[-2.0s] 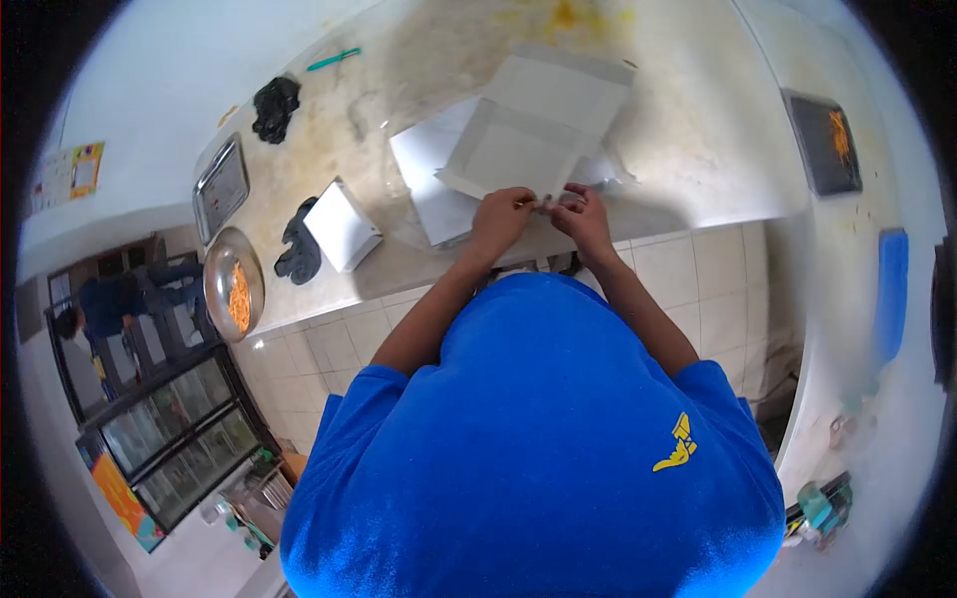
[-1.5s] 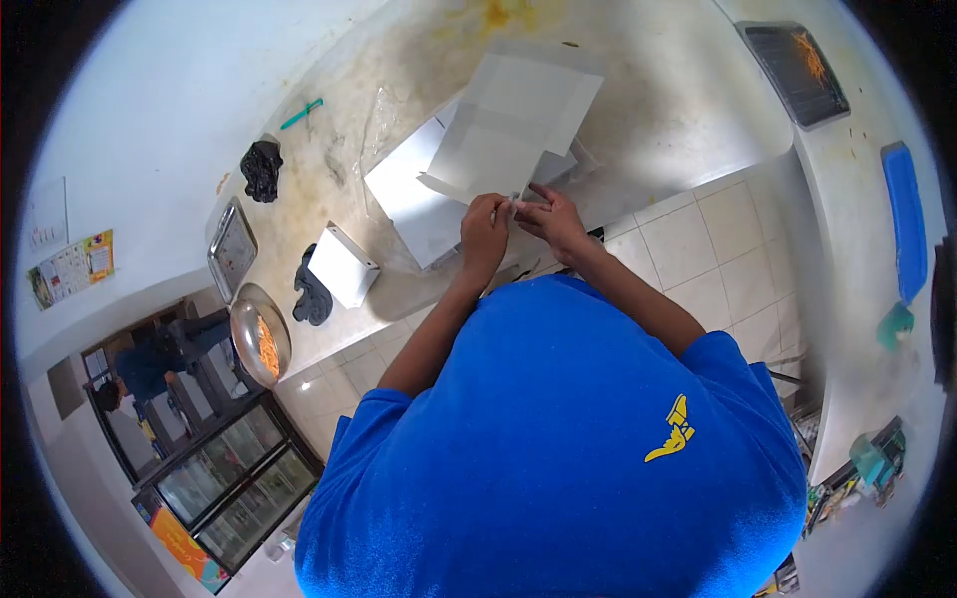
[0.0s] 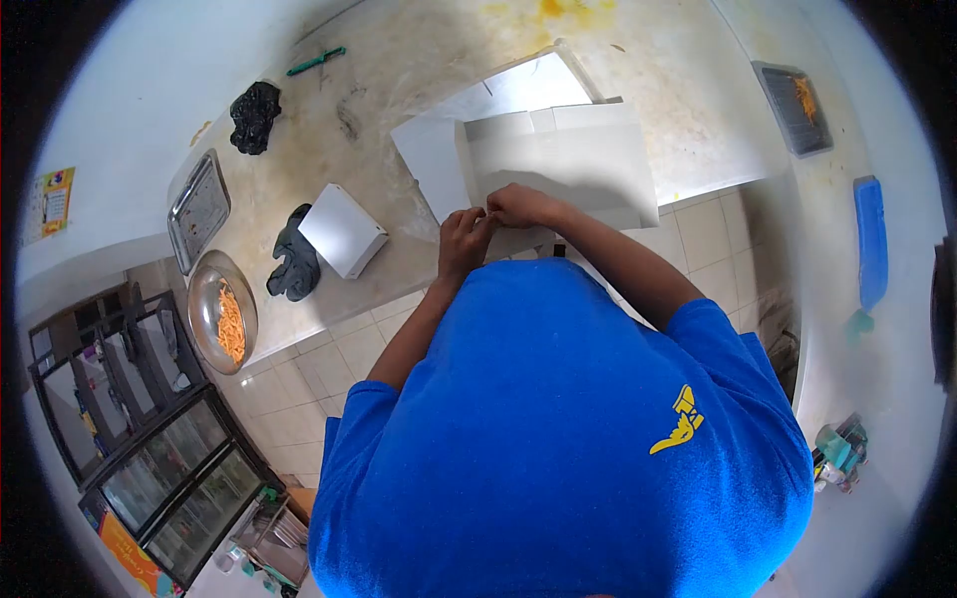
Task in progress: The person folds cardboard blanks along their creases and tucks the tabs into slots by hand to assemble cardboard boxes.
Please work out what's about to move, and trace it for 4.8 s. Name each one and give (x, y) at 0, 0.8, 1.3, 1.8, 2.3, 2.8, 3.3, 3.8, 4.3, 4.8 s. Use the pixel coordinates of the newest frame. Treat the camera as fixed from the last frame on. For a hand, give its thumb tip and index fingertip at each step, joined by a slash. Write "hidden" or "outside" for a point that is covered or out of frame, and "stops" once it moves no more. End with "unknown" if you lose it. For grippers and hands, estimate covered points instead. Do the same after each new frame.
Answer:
grey and white cardboard box blank: (556, 161) (566, 158) (567, 161) (570, 157) (571, 159) (563, 167) (549, 141) (456, 139) (462, 169) (468, 170)
left hand: (490, 230)/(492, 220) (496, 221)/(495, 217) (499, 221)/(500, 214) (507, 226)/(506, 219) (493, 186)/(481, 166) (462, 152)/(457, 144) (437, 121)/(436, 119) (428, 31)/(414, 26) (544, 164)/(540, 165) (547, 177)/(544, 173)
right hand: (495, 215)/(495, 212) (517, 219)/(511, 217) (521, 218)/(512, 215) (528, 222)/(522, 220) (525, 226)/(519, 223) (485, 135)/(487, 129) (468, 101)/(468, 94) (493, 31)/(486, 36) (565, 181)/(556, 183) (561, 188)/(552, 188)

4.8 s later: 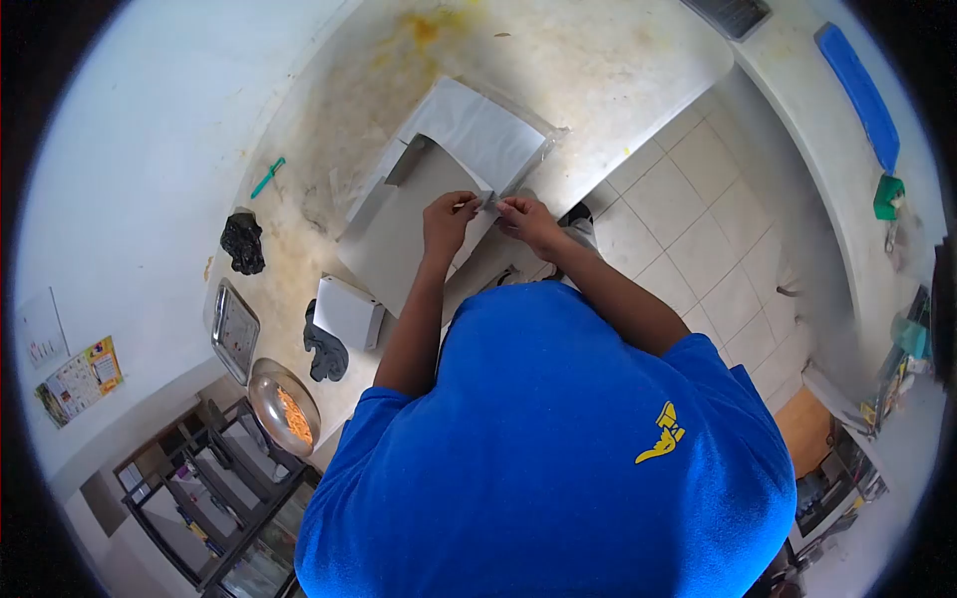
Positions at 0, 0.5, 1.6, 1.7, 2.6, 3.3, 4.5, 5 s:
left hand: (477, 203)/(475, 199) (480, 198)/(479, 193) (483, 182)/(487, 185) (483, 184)/(484, 186) (489, 185)/(488, 187) (488, 187)/(490, 193) (479, 212)/(479, 208) (479, 214)/(476, 214)
right hand: (498, 205)/(494, 206) (489, 201)/(504, 181) (500, 194)/(510, 182) (500, 193)/(509, 182) (498, 193)/(513, 176) (498, 201)/(512, 185) (491, 201)/(486, 198) (492, 200)/(482, 202)

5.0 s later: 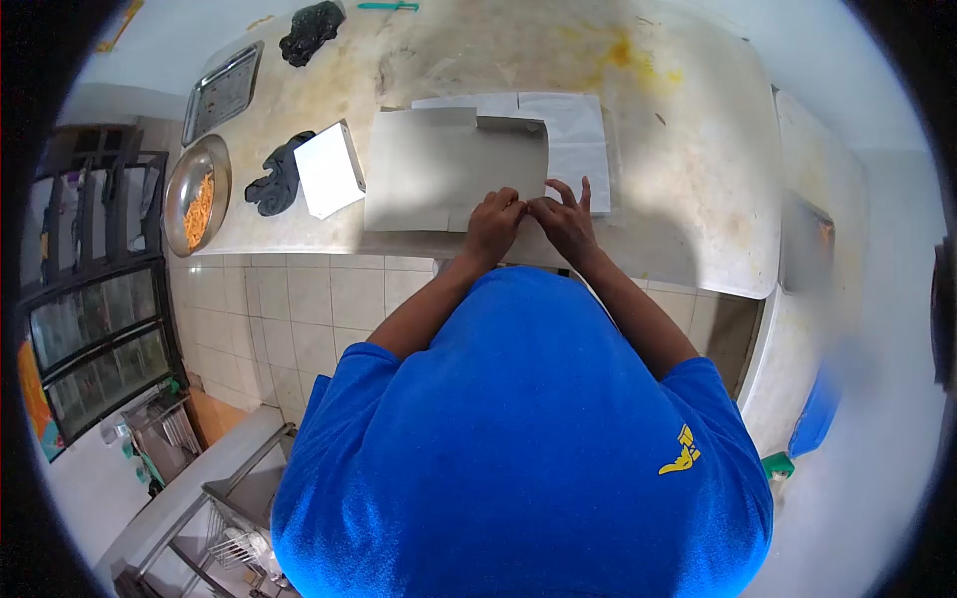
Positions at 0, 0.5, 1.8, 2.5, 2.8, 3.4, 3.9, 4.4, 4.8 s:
grey and white cardboard box blank: (453, 170) (451, 171) (469, 164) (507, 162) (533, 180) (529, 184) (536, 201) (533, 217) (534, 206)
left hand: (523, 213)/(522, 211) (444, 200)/(441, 181) (435, 205)/(435, 205) (478, 214)/(468, 192) (476, 195)/(464, 175) (472, 202)/(469, 203) (476, 204)/(476, 214) (472, 208)/(474, 205) (489, 209)/(475, 204)
right hand: (540, 213)/(532, 207) (532, 214)/(530, 213) (481, 234)/(474, 227) (476, 188)/(484, 181) (495, 185)/(500, 188) (486, 203)/(486, 206) (490, 214)/(489, 216) (487, 213)/(485, 212) (492, 206)/(487, 205)

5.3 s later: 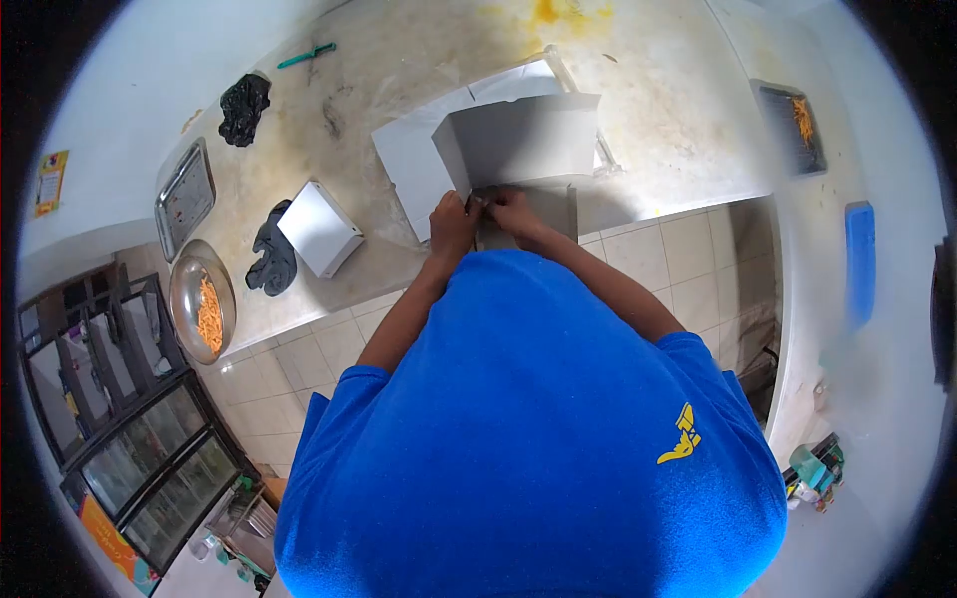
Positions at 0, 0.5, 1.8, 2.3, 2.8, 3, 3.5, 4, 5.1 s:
grey and white cardboard box blank: (522, 176) (524, 178) (503, 172) (497, 169) (498, 167) (498, 169) (495, 178) (493, 176) (512, 158)
left hand: (478, 198)/(464, 206) (480, 195)/(469, 205) (454, 189)/(443, 194) (451, 189)/(439, 182) (549, 224)/(547, 199) (549, 238)/(552, 225) (542, 240)/(549, 221) (560, 231)/(555, 204) (551, 215)/(548, 208)
right hand: (483, 201)/(478, 202) (485, 195)/(482, 193) (586, 198)/(591, 185) (557, 194)/(557, 195) (561, 174)/(566, 180) (561, 173)/(564, 178) (553, 158)/(558, 158) (550, 151)/(554, 150) (568, 177)/(564, 179)

